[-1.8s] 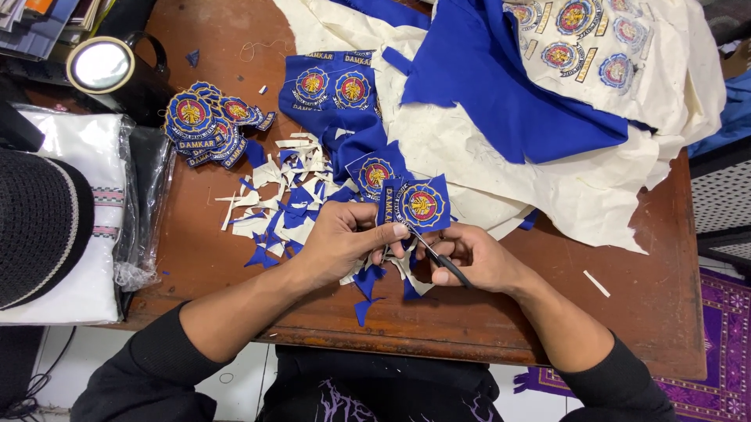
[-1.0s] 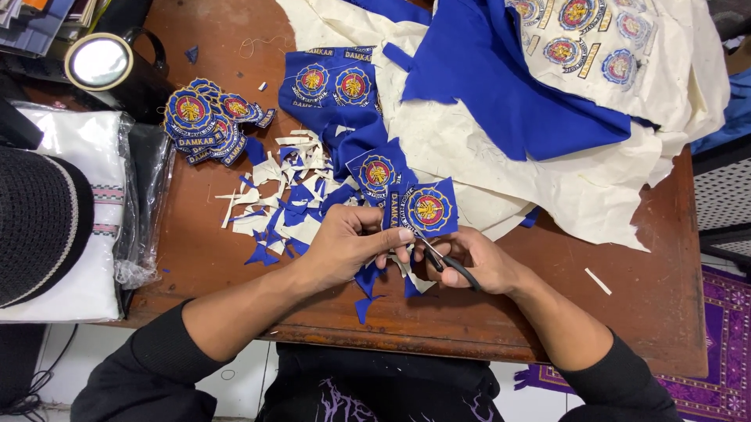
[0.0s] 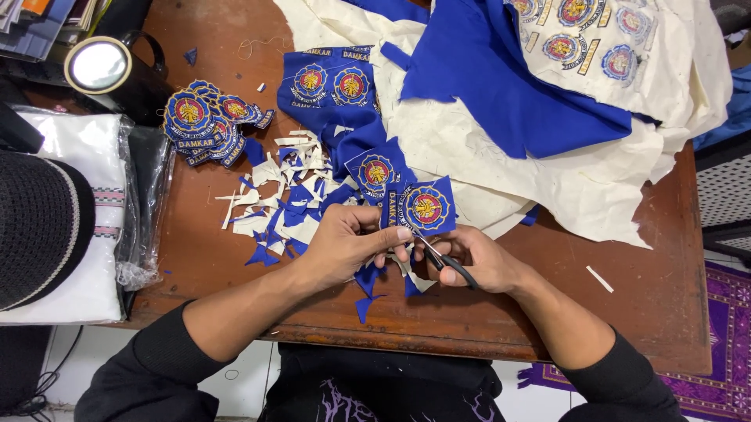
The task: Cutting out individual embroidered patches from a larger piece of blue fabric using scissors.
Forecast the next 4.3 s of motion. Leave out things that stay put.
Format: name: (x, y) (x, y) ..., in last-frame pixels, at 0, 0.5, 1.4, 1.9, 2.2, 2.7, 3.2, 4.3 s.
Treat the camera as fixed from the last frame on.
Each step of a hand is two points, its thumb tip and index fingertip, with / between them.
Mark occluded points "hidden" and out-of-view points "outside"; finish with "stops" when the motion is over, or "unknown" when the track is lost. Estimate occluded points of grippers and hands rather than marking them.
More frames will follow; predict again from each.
black-handled scissors: (439, 256) (435, 252) (475, 202) (471, 222) (472, 230) (451, 238) (450, 241) (446, 217)
blue fabric square with embroidered DAMKAR patch: (419, 209) (420, 203) (411, 186) (420, 204) (419, 215) (406, 225) (399, 214) (392, 215)
left hand: (412, 232)/(404, 248) (411, 225)/(397, 240) (402, 216)/(394, 222) (412, 232)/(408, 236) (416, 242)/(421, 236) (418, 234)/(421, 236) (411, 226)/(416, 220) (405, 220)/(403, 204)
right hand: (439, 274)/(417, 249) (429, 275)/(416, 247) (439, 219)/(457, 191) (433, 228)/(456, 201) (440, 229)/(461, 207) (429, 240)/(439, 218) (418, 264)/(428, 224) (438, 237)/(427, 191)

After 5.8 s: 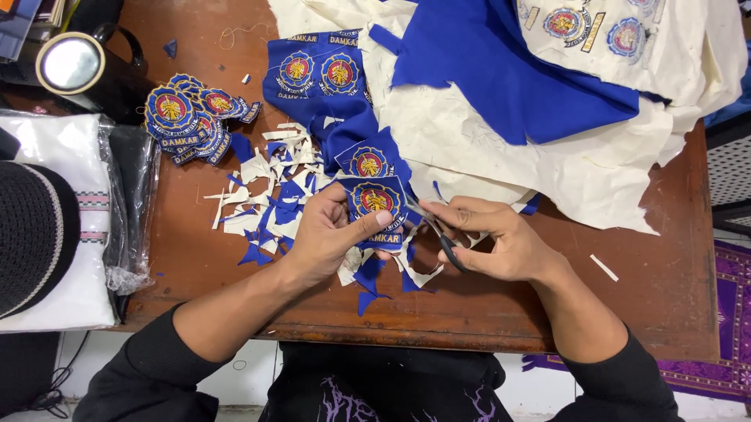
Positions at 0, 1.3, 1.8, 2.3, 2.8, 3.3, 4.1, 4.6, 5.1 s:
black-handled scissors: (437, 231) (437, 248) (426, 235) (426, 248) (457, 207) (462, 209) (458, 211) (427, 241) (426, 245)
left hand: (389, 217)/(384, 198) (396, 220)/(391, 203) (389, 205)/(382, 197) (388, 214)/(382, 210) (399, 220)/(389, 222) (396, 219)/(385, 225) (396, 212)/(390, 210) (388, 210)/(386, 199) (391, 216)/(388, 202)
right hand: (440, 255)/(425, 204) (438, 271)/(409, 223) (425, 252)/(410, 204) (425, 263)/(402, 218) (436, 234)/(430, 200) (434, 238)/(429, 204) (441, 235)/(428, 204) (423, 264)/(410, 230) (423, 267)/(410, 232)

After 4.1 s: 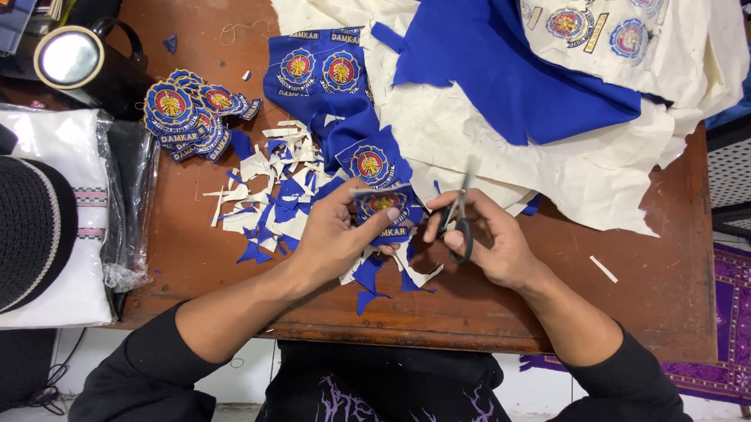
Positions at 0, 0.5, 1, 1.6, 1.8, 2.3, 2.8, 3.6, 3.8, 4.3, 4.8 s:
black-handled scissors: (459, 211) (427, 240) (426, 244) (416, 240) (418, 240) (432, 240) (434, 240) (450, 245) (451, 247) (454, 219) (446, 232)
blue fabric square with embroidered DAMKAR patch: (383, 213) (374, 212) (378, 214) (380, 216) (381, 215) (370, 205) (371, 200) (379, 204) (385, 209) (384, 195) (386, 182)
left hand: (397, 211)/(391, 209) (389, 209)/(386, 198) (391, 215)/(388, 201) (401, 226)/(396, 211) (399, 216)/(397, 214) (389, 200)/(386, 198) (382, 200)/(381, 191) (387, 199)/(384, 190) (386, 202)/(388, 187) (380, 207)/(381, 193) (381, 195)/(377, 194)
right hand: (441, 235)/(428, 203) (423, 264)/(410, 229) (423, 266)/(410, 232) (412, 259)/(411, 217) (411, 262)/(409, 222) (434, 263)/(424, 230) (432, 259)/(426, 229) (451, 264)/(439, 235) (450, 266)/(439, 239) (452, 242)/(441, 217) (447, 254)/(440, 226)

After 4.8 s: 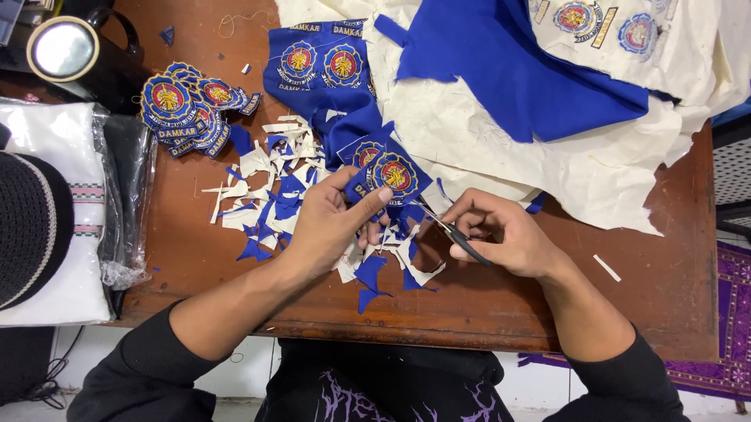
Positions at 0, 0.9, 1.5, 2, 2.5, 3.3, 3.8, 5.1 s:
black-handled scissors: (451, 231) (449, 238) (448, 239) (454, 242) (456, 243) (454, 245) (444, 252) (444, 253)
blue fabric square with embroidered DAMKAR patch: (391, 179) (404, 182) (409, 183) (412, 186) (416, 192) (415, 194) (408, 205) (402, 206)
left hand: (385, 192)/(381, 192) (392, 197)/(392, 196) (398, 203)/(395, 214) (399, 205)/(391, 221) (401, 210)/(391, 226) (399, 212)/(394, 221) (402, 208)/(410, 204) (399, 203)/(401, 210)
right hand: (452, 253)/(444, 225) (447, 257)/(437, 232) (453, 256)/(437, 234) (460, 260)/(437, 238) (462, 260)/(439, 237) (460, 262)/(440, 236) (450, 271)/(440, 246) (449, 267)/(425, 250)

